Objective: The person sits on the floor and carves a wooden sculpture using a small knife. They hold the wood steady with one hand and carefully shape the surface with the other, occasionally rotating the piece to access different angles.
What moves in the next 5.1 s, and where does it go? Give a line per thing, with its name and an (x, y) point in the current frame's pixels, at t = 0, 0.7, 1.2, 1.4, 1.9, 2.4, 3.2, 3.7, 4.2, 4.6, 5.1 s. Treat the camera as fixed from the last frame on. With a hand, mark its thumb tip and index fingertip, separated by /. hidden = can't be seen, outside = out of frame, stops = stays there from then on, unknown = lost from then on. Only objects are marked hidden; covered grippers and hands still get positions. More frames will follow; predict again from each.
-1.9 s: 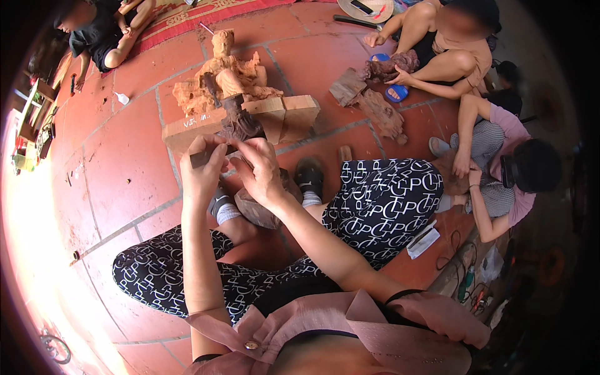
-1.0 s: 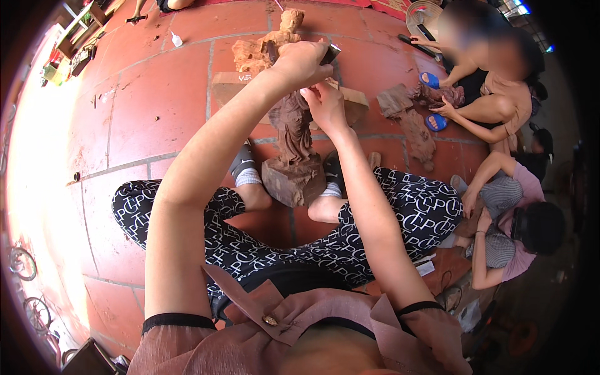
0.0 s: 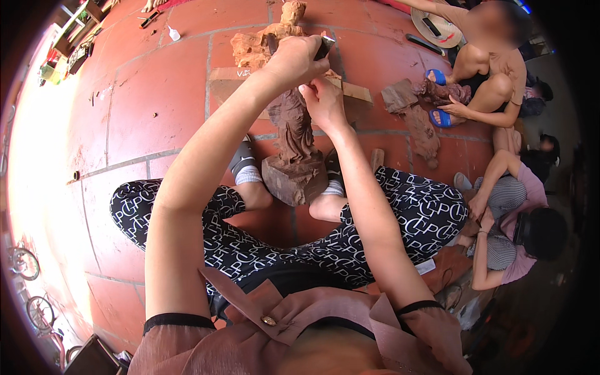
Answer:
flat steel carving knife: (322, 50) (323, 51) (320, 55) (324, 56) (326, 56) (328, 60) (332, 78) (339, 85) (332, 91) stops
left hand: (325, 62)/(312, 54) (324, 64)/(312, 54) (322, 66)/(312, 57) (326, 66)/(316, 56) (327, 69)/(318, 58) (329, 71)/(323, 59) (298, 96)/(265, 83) (293, 118)/(260, 104) (307, 149)/(274, 129) stops
right hand: (302, 88)/(307, 84) (303, 89)/(306, 82) (301, 89)/(305, 83) (302, 87)/(306, 84) (304, 88)/(306, 82) (303, 88)/(306, 85) (307, 78)/(309, 78) (317, 75)/(319, 79) (311, 85)/(310, 89) stops

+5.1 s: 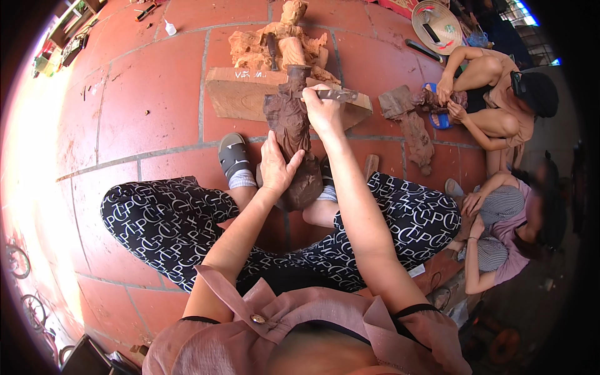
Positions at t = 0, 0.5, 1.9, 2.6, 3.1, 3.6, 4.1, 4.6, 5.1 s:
flat steel carving knife: (327, 95) (345, 94) (328, 101) (328, 102) (325, 103) (327, 106) (328, 106) (329, 106) (333, 106)
right hand: (308, 89)/(307, 96) (326, 84)/(321, 89) (306, 98)/(306, 101) (307, 97)/(306, 99) (305, 97)/(305, 98) (306, 98)/(304, 101) (306, 98)/(305, 101) (305, 98)/(305, 100) (310, 97)/(308, 101)

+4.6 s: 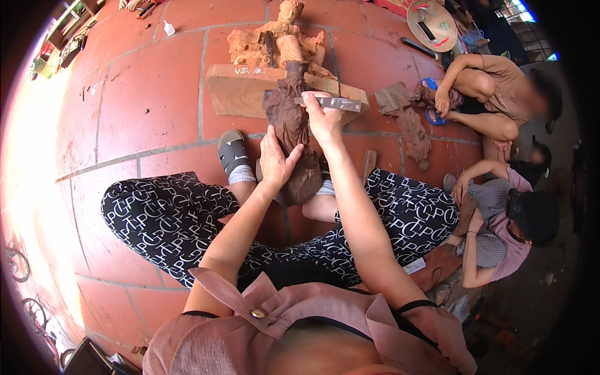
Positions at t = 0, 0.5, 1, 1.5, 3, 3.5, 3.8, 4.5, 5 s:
flat steel carving knife: (329, 102) (334, 102) (328, 103) (327, 105) (326, 113) (324, 118) (323, 115) (324, 118) (304, 117)

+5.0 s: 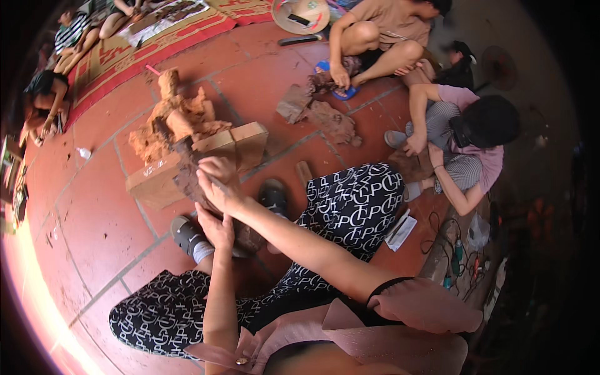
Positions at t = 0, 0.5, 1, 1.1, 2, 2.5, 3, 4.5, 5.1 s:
flat steel carving knife: (215, 181) (215, 181) (209, 177) (212, 179) (224, 177) (222, 175) (229, 174) (220, 179) (216, 179)

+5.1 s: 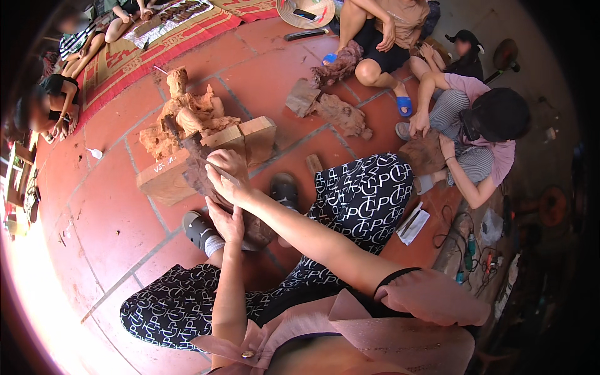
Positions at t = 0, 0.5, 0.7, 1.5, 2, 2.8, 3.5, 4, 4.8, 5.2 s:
flat steel carving knife: (223, 173) (229, 166) (229, 172) (201, 204) (193, 208) (198, 201) (193, 203) stops
left hand: (240, 201)/(205, 197) (233, 200)/(205, 196) (212, 192)/(179, 181) (209, 192)/(206, 186) (195, 197)/(190, 185) (199, 189)/(195, 177) (195, 193)/(192, 180) stops
right hand: (211, 167)/(210, 163) (214, 166)/(216, 167) (211, 172)/(214, 174) (209, 180)/(210, 173) (203, 199)/(196, 179) (209, 189)/(202, 169) (206, 193)/(200, 172) stops

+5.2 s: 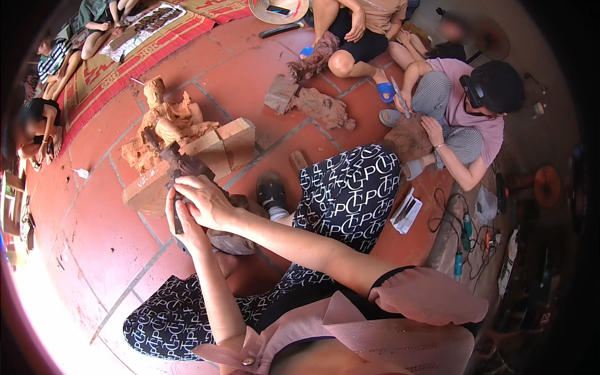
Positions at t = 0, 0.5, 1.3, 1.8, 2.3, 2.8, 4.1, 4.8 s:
flat steel carving knife: (177, 214) (178, 214) (184, 216) (177, 213) (168, 210) (165, 211) (182, 209) (186, 211)

